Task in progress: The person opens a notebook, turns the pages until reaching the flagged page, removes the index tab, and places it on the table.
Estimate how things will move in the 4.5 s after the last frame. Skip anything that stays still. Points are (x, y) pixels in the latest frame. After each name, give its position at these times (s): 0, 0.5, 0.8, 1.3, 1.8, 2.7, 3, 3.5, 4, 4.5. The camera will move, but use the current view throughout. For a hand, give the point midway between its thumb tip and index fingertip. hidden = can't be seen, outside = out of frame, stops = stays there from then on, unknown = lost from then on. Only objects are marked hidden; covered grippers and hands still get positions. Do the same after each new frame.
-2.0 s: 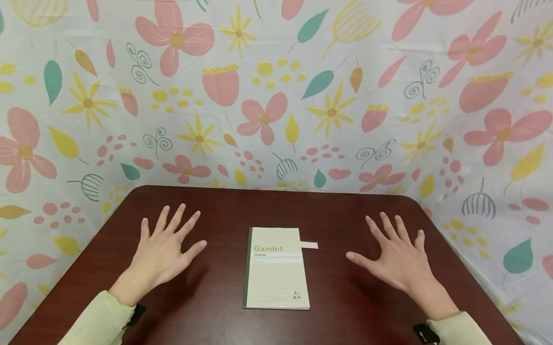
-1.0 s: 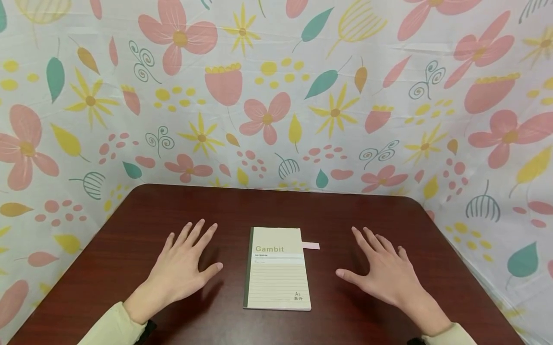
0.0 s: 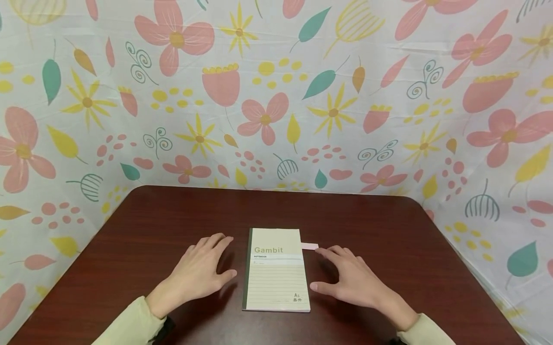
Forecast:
right hand: (322, 267) (313, 270) (311, 271) (311, 269) (311, 261) (309, 258) (308, 258) (306, 255) (302, 249) (290, 240)

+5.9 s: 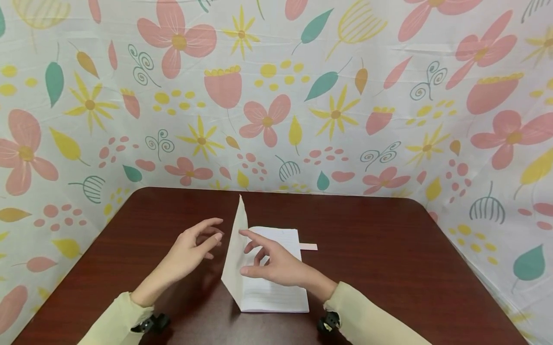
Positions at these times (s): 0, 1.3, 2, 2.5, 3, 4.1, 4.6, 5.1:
cream Gambit notebook: (264, 265) (246, 264) (251, 266) stops
left hand: (232, 229) (213, 233) (210, 243) (212, 246) (211, 252) stops
right hand: (249, 249) (267, 258) (303, 267) (310, 270) (310, 270) (302, 269) (300, 267) (297, 264)

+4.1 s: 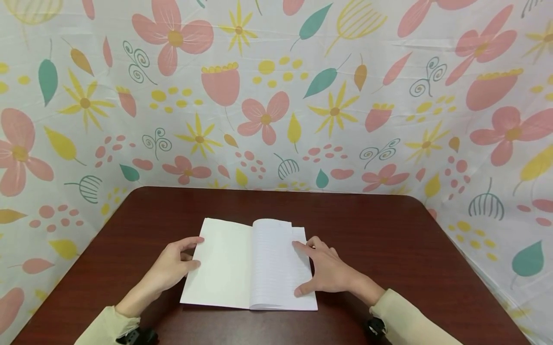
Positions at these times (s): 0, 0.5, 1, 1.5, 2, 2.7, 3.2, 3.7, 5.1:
right hand: (302, 268) (300, 266) (297, 262) (291, 251) (286, 247) (266, 245) (253, 251) (241, 258) (261, 270)

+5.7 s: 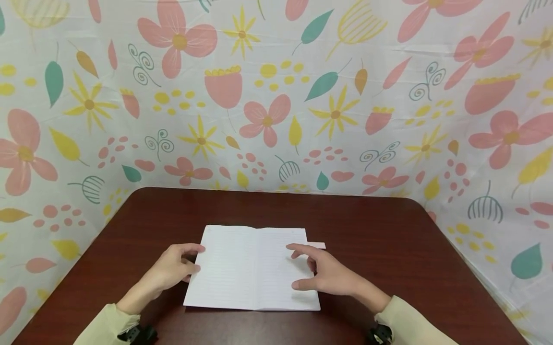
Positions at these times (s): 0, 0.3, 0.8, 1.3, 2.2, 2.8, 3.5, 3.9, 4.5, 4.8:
right hand: (298, 266) (310, 266) (319, 269) (320, 271) (318, 272) (316, 272) (315, 270) (311, 268) (300, 266) (301, 274)

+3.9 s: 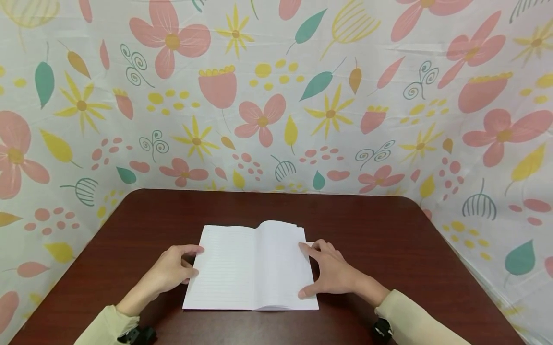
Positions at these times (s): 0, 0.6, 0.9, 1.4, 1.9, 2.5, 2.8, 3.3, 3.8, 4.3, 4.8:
left hand: (210, 262) (210, 263) (210, 263) (210, 263) (210, 263) (209, 263) (210, 263) (210, 263) (209, 262) (210, 261) (211, 243)
right hand: (307, 267) (297, 265) (297, 274) (299, 261) (297, 270) (294, 254) (301, 243) (295, 235) (273, 239) (251, 245) (235, 254)

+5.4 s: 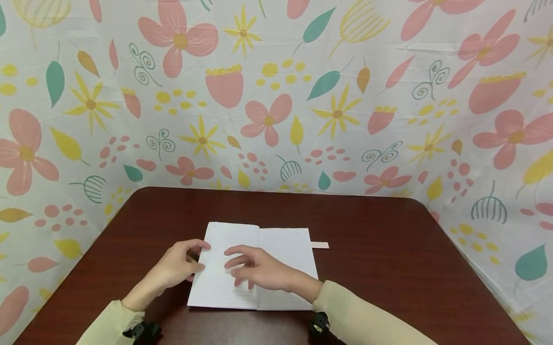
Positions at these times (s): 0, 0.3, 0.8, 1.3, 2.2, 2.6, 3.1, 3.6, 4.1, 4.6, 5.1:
right hand: (236, 264) (252, 261) (296, 253) (317, 267) (318, 272) (316, 273) (312, 273) (303, 272) (292, 269) (287, 262) (286, 254)

